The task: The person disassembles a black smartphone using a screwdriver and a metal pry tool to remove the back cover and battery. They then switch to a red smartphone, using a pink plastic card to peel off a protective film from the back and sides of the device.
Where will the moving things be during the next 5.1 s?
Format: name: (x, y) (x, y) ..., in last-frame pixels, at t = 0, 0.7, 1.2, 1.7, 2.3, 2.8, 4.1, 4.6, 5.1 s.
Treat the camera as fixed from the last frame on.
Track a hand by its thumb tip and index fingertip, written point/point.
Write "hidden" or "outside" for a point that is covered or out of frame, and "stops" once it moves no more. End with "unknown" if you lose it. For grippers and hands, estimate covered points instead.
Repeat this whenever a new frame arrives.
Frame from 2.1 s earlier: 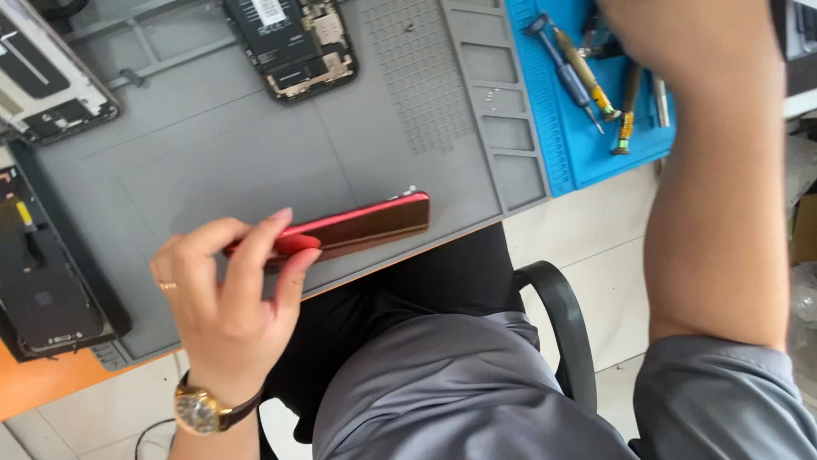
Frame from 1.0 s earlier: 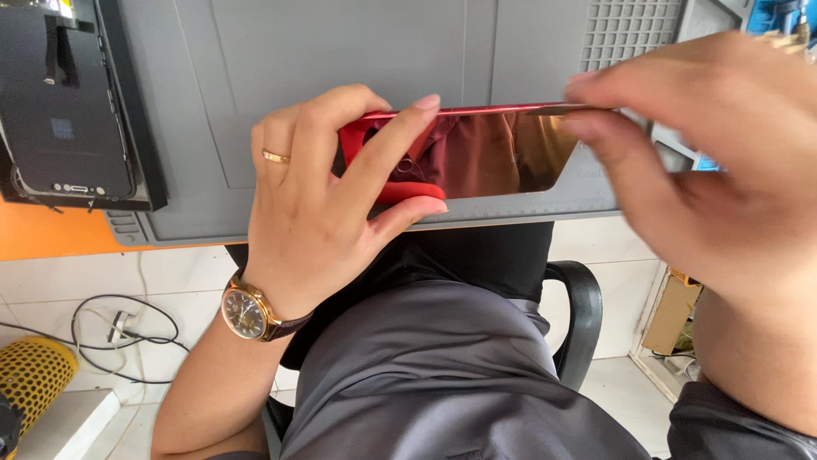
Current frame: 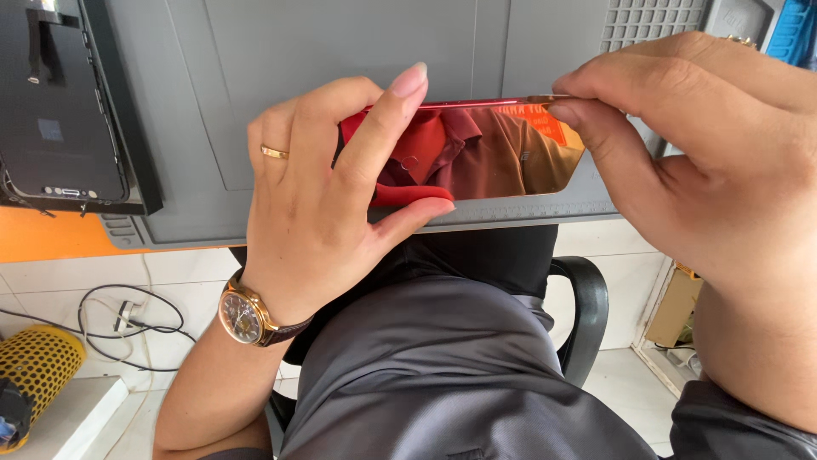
red smartphone: (462, 151) (459, 146) (464, 153) (464, 184) (456, 204) (527, 175) (413, 154) (413, 154) (394, 89)
thin metal pry tool: (546, 98) (540, 87) (540, 81) (534, 186) (648, 169) (728, 157) hidden hidden hidden
pink plastic card: hidden hidden hidden hidden hidden hidden (384, 195) (364, 282) (597, 117)
grey silicone repair mat: (408, 57) (408, 57) (408, 57) (408, 57) (408, 57) (408, 57) (484, 146) (493, 166) (305, 85)
left hand: (458, 187)/(410, 85) (443, 200)/(412, 67) (449, 180)/(420, 83) (429, 179)/(453, 151) (437, 204)/(479, 221) (498, 172)/(471, 169) (335, 191)/(314, 168) (339, 199)/(307, 212) (362, 176)/(372, 104)
right hand: (569, 72)/(568, 92) (563, 57)/(552, 84) (536, 69)/(536, 42) (580, 157)/(542, 162) (568, 168)/(505, 159) (748, 160)/(732, 148) (506, 159)/(533, 164) (382, 299)/(378, 294) (601, 127)/(657, 115)

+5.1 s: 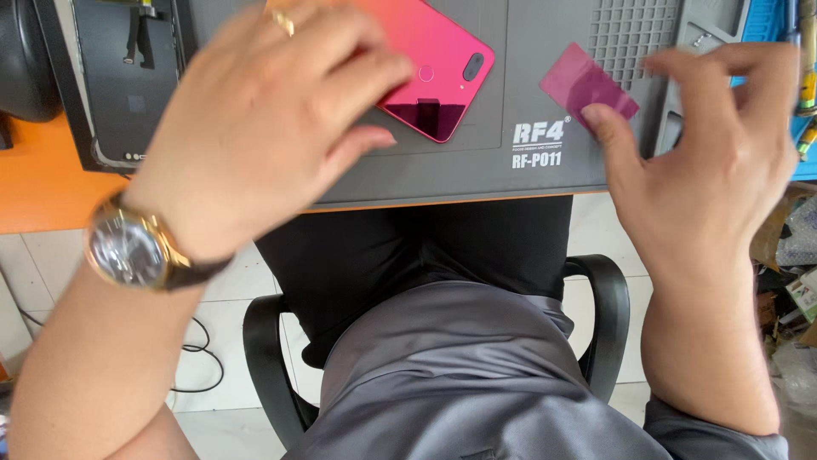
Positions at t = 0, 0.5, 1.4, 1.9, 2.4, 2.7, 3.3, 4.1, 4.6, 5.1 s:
red smartphone: (408, 57) (411, 88) (416, 134) (411, 134) (417, 128) (416, 129) (417, 131) (422, 130) (418, 135) (378, 154)
thin metal pry tool: hidden (654, 177) (443, 98) (439, 98) (435, 98) (433, 99) (428, 96) (431, 97) (402, 73) (407, 146)
pink plastic card: (588, 89) (480, 56) stops
right hand: (593, 99)/(642, 83) (585, 194)/(633, 137) (449, 85)/(442, 82) (444, 75)/(441, 73) (452, 70)/(446, 66) (443, 64)/(435, 81) (419, 93)/(420, 93) (449, 47)/(434, 72) (397, 82)/(398, 84) (420, 129)/(404, 76)

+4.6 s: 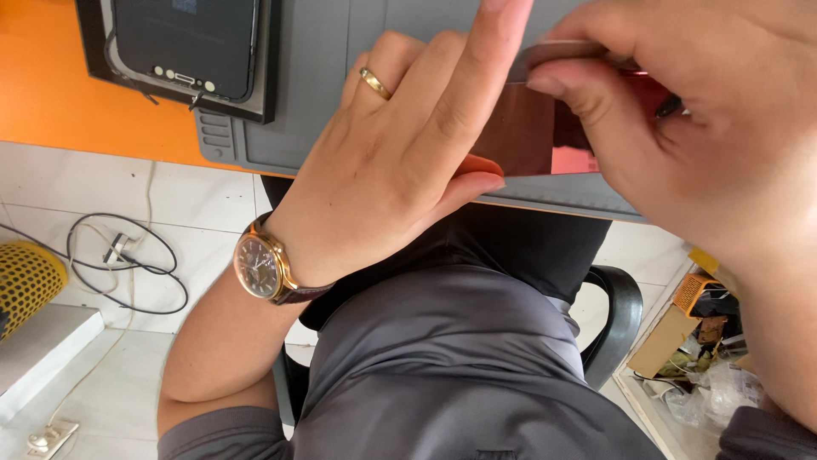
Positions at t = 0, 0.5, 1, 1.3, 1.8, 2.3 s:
red smartphone: (534, 130) (514, 159) (502, 167) (504, 165) (505, 167) (519, 158)
thin metal pry tool: (562, 54) (548, 154) (563, 162) (561, 161) (558, 162) (550, 179)
left hand: (490, 165)/(507, 13) (498, 181)/(476, 118) (471, 168)/(500, 185) (481, 169)/(505, 184) (485, 170)/(504, 184) (466, 158)/(499, 159)
right hand: (554, 65)/(547, 65) (572, 137)/(583, 64) (567, 157)/(586, 81) (569, 155)/(583, 72) (564, 163)/(577, 75) (569, 136)/(569, 149)

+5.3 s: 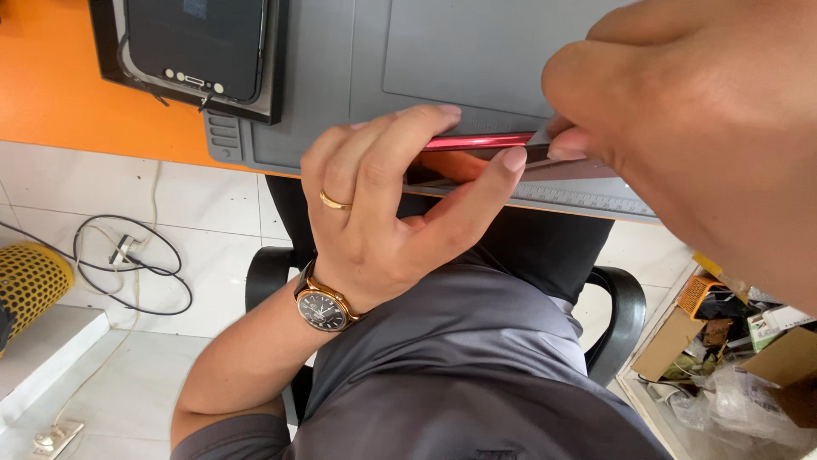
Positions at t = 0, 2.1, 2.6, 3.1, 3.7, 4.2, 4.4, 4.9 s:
red smartphone: (513, 148) (525, 174) (534, 165) (538, 187) (537, 184) (552, 175) stops
pink plastic card: (746, 77) (746, 77) (746, 77) (746, 77) (719, 139) (802, 149) (759, 121) (654, 197)
left hand: (502, 142)/(511, 152) (468, 156)/(537, 180) (501, 159)/(544, 165) (509, 187)/(497, 179) (495, 174)/(510, 191) (491, 168)/(529, 170) (489, 164)/(535, 161) (499, 160)/(539, 155)

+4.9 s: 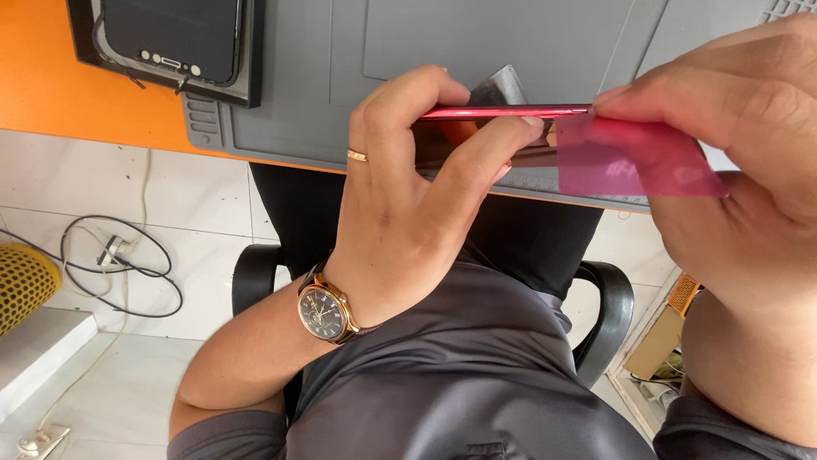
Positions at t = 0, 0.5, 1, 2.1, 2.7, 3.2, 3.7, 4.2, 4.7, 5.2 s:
red smartphone: (536, 141) (530, 137) (528, 141) (501, 304) (466, 318) (470, 322) (479, 322) (481, 331) (486, 332) (476, 327)
pink plastic card: (636, 157) (594, 149) (595, 131) (667, 283) (532, 324) (525, 330) (529, 311) (552, 306) (558, 326) (531, 336)
left hand: (487, 132)/(524, 116) (483, 127)/(516, 118) (507, 148)/(447, 98) (462, 357)/(422, 206) (466, 278)/(466, 252) (472, 278)/(470, 258) (484, 280)/(481, 257) (484, 314)/(479, 273) (488, 296)/(490, 272) (471, 296)/(473, 272)
right hand: (616, 89)/(629, 78) (595, 94)/(581, 95) (560, 119)/(558, 98) (606, 293)/(581, 271) (503, 316)/(502, 334) (496, 320)/(513, 345) (505, 293)/(500, 324) (522, 303)/(510, 328) (513, 316)/(518, 334) (503, 324)/(500, 338)

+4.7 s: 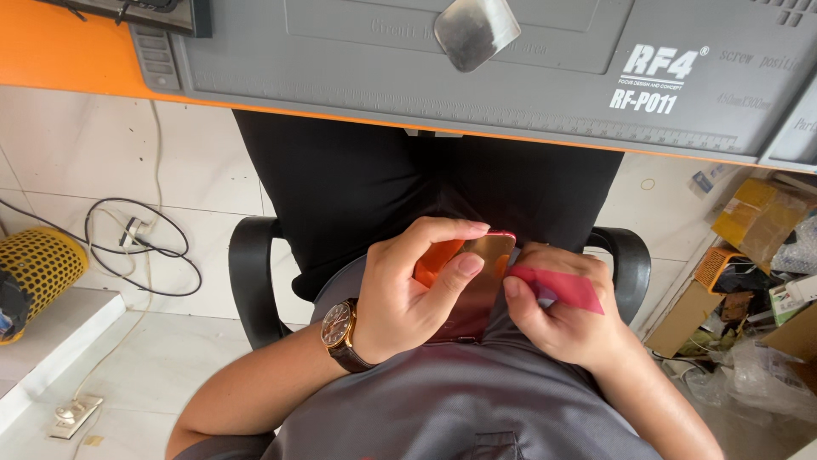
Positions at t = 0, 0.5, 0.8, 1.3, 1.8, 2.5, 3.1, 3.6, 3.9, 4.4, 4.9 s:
red smartphone: (475, 291) (464, 288) (471, 287) (468, 291) (481, 290) (483, 293) (491, 295) (491, 294) (495, 296) (497, 281) (433, 318)
pink plastic card: (557, 287) (528, 298) (540, 275) (529, 292) (555, 264) (555, 281) (552, 275) (539, 266) (537, 266) (594, 258) (508, 323)
left hand: (476, 253)/(480, 228) (459, 254)/(462, 229) (468, 253)/(471, 227) (473, 240)/(482, 232) (489, 236)/(504, 233) (484, 243)/(503, 239) (494, 250)/(510, 244) (497, 248)/(512, 242) (504, 248)/(520, 244) (526, 242)/(528, 231) (469, 274)/(480, 263)
right hand: (508, 278)/(516, 298) (497, 286)/(495, 302) (500, 272)/(500, 288) (505, 278)/(498, 302) (533, 244)/(514, 270) (519, 270)/(513, 293) (531, 276)/(527, 310) (535, 258)/(535, 288) (542, 260)/(551, 276) (589, 256)/(554, 292) (497, 305)/(511, 329)

